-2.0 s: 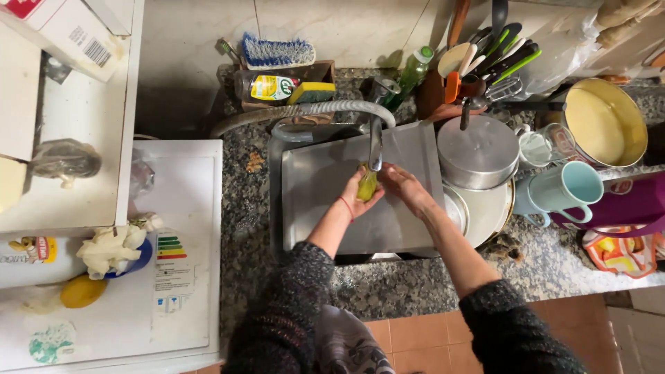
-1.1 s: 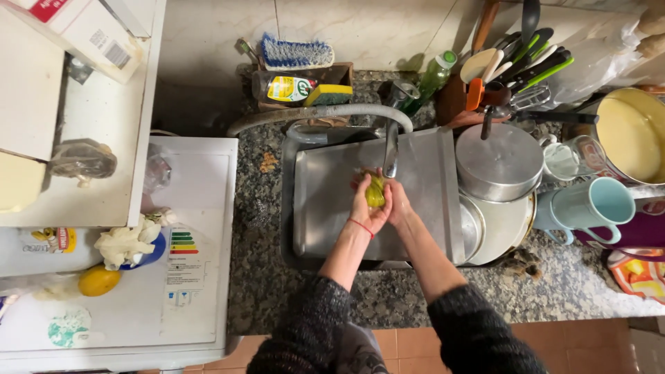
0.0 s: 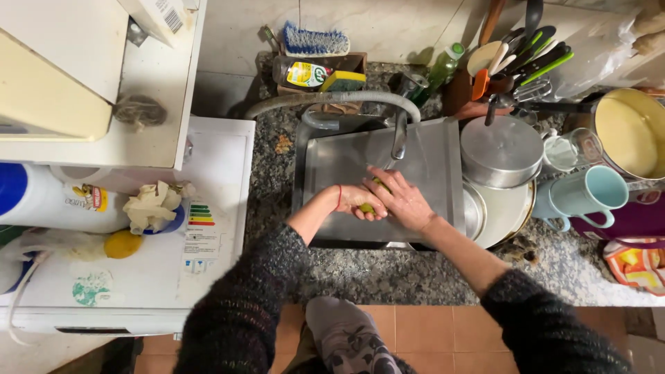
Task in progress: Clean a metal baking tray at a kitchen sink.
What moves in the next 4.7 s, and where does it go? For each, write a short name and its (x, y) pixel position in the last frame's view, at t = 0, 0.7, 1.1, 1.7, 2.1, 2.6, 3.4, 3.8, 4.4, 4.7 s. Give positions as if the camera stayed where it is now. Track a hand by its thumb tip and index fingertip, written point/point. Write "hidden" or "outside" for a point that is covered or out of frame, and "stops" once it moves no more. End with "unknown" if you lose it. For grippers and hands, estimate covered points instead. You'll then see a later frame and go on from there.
yellow cleaning cloth: (373, 196) (381, 183) (375, 189) (371, 185) (368, 183) (375, 165) (360, 179) (366, 189) (355, 185) (355, 187)
left hand: (383, 212)/(379, 213) (370, 183)/(372, 177) (367, 195)/(365, 168) (386, 180)/(377, 160) (383, 177)/(376, 164) (379, 170)/(375, 162) (373, 178)/(366, 167) (352, 162)/(344, 161) (457, 275)/(524, 284) (521, 338)/(556, 341)
right hand: (379, 203)/(366, 180) (379, 188)/(382, 181) (377, 193)/(379, 190) (396, 183)/(405, 162) (391, 206)/(398, 171) (355, 243)/(338, 183) (365, 212)/(387, 179) (370, 178)/(381, 169) (367, 170)/(369, 159) (369, 172)/(372, 164)

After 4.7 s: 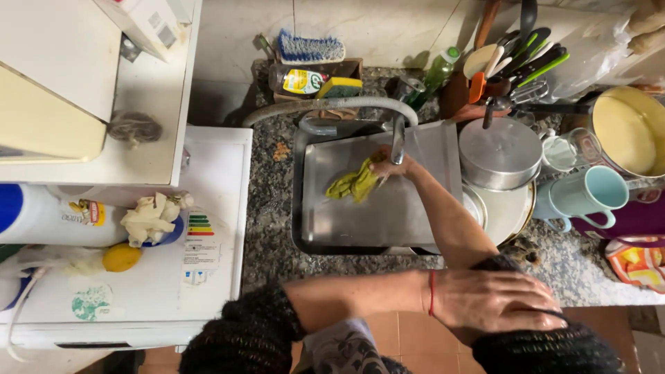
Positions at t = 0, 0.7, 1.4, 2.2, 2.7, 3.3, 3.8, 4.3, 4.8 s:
yellow cleaning cloth: (354, 183) (379, 184) (386, 176) (376, 196) (381, 184) (359, 177) (350, 166) (376, 186) (367, 192)
left hand: (523, 322)/(559, 322) (373, 161)/(381, 167) (393, 173)/(398, 179) (383, 216)/(374, 211) (372, 182)/(374, 178) (351, 190)/(344, 165) (359, 176)/(339, 164) (371, 179)/(373, 170) (359, 162)/(369, 165)
right hand: (368, 167)/(371, 160) (392, 200)/(387, 189) (385, 157)/(375, 160) (375, 202)/(378, 181) (379, 189)/(387, 189) (424, 136)/(417, 126) (410, 135)/(413, 115) (386, 183)/(384, 172) (397, 176)/(399, 182)

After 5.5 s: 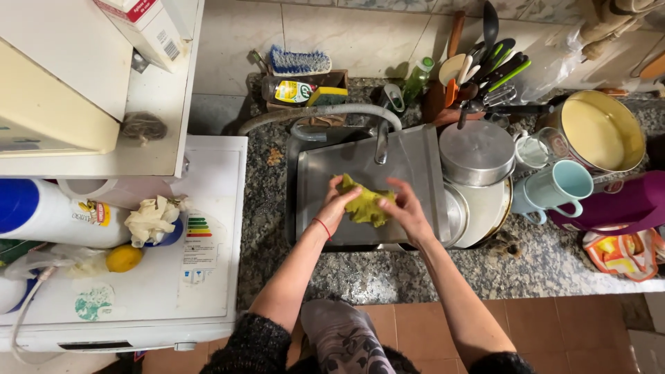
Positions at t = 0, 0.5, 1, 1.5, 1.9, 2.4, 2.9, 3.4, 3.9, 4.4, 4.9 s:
metal baking tray: (371, 189) (371, 189) (371, 189) (372, 190) (372, 195) (384, 193) (421, 212) (510, 264) (589, 299) (593, 300) (531, 274)
yellow cleaning cloth: (367, 204) (370, 219) (348, 198) (404, 216) (406, 196) (413, 188) (466, 158) (583, 152) outside (402, 133) (336, 103)
left hand: (359, 189)/(345, 176) (377, 207)/(370, 216) (349, 198)/(341, 183) (433, 244)/(435, 216) (439, 220)/(436, 194) (437, 198)/(442, 178) (496, 176)/(499, 134) (617, 172)/(596, 131) outside (417, 141)/(408, 125) (316, 91)/(333, 79)
right hand: (387, 196)/(395, 179) (397, 198)/(402, 179) (446, 195)/(437, 201) (460, 194)/(420, 184) (451, 202)/(430, 194) (421, 242)/(431, 198) (455, 272)/(480, 221) outside/(619, 309) outside outside outside

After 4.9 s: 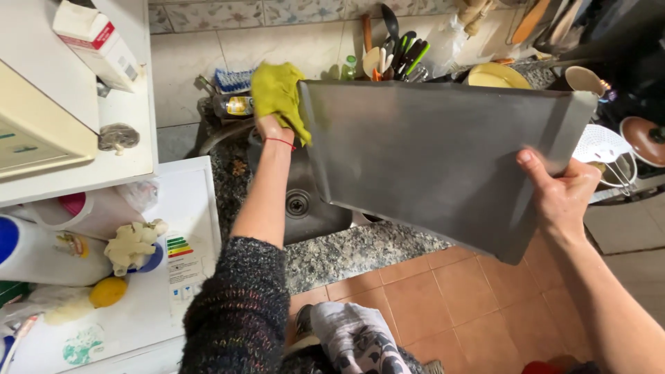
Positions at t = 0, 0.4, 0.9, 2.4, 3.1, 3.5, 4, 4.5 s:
metal baking tray: (434, 161) (432, 161) (435, 151) (365, 166) (327, 192) (314, 207) (312, 198) (297, 238)
yellow cleaning cloth: (279, 96) (289, 96) (278, 101) (231, 215) (191, 284) (209, 286) (335, 271) (351, 165)
left hand: (260, 88)/(272, 78) (278, 85)/(278, 78) (231, 100)/(265, 78) (243, 225)/(240, 212) (164, 350)/(162, 307) (190, 330)/(189, 291) (355, 279)/(362, 288) (389, 221)/(358, 205)
right hand: (521, 155)/(528, 155) (506, 156)/(512, 153) (518, 148)/(519, 150) (455, 153)/(450, 147) (422, 171)/(420, 167) (409, 187)/(407, 180) (405, 177)/(403, 167) (392, 198)/(385, 194)

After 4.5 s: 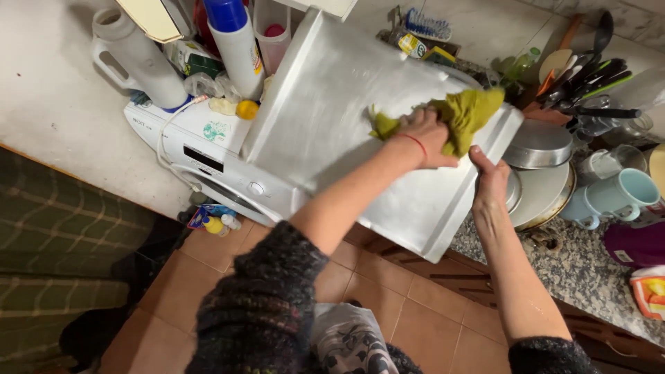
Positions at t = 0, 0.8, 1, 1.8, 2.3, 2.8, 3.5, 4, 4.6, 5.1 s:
metal baking tray: (374, 133) (362, 189) (356, 182) (341, 190) (342, 130) (332, 189) (311, 187) (304, 195) (310, 199) (309, 200)
yellow cleaning cloth: (457, 114) (414, 140) (396, 129) (420, 146) (447, 102) (451, 170) (274, 198) (379, 172) (356, 184) (377, 179)
left hand: (458, 155)/(441, 132) (271, 217)/(292, 206) (290, 219)/(303, 198) (278, 245)/(287, 216) (191, 219)/(254, 229) (221, 222)/(240, 209) (251, 202)/(255, 192) (245, 212)/(250, 212) (248, 217)/(250, 216) (252, 214)/(253, 215)
right hand: (474, 149)/(471, 146) (449, 125)/(457, 109) (411, 119)/(418, 90) (411, 129)/(431, 114) (467, 61)/(472, 66) (466, 138)/(449, 140) (257, 213)/(256, 185) (365, 173)/(370, 157) (353, 195)/(351, 183) (367, 181)/(369, 173)

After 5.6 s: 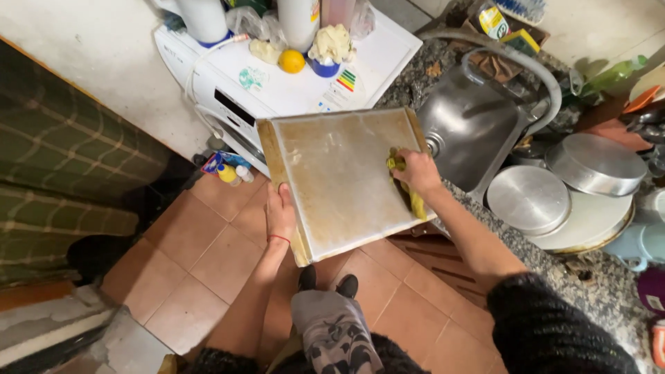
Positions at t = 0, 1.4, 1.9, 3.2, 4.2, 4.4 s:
yellow cleaning cloth: (405, 179) (405, 181) (307, 178) (363, 122) (408, 143) (430, 183)
left hand: (284, 185)/(283, 181) (286, 181)/(284, 176) (280, 179)/(285, 177) (311, 183)/(292, 166) (300, 188)/(286, 183) (297, 188)/(290, 187)
right hand: (394, 173)/(397, 157) (395, 197)/(397, 170) (308, 199)/(291, 184) (353, 134)/(349, 115) (395, 136)/(407, 121) (419, 180)/(431, 162)

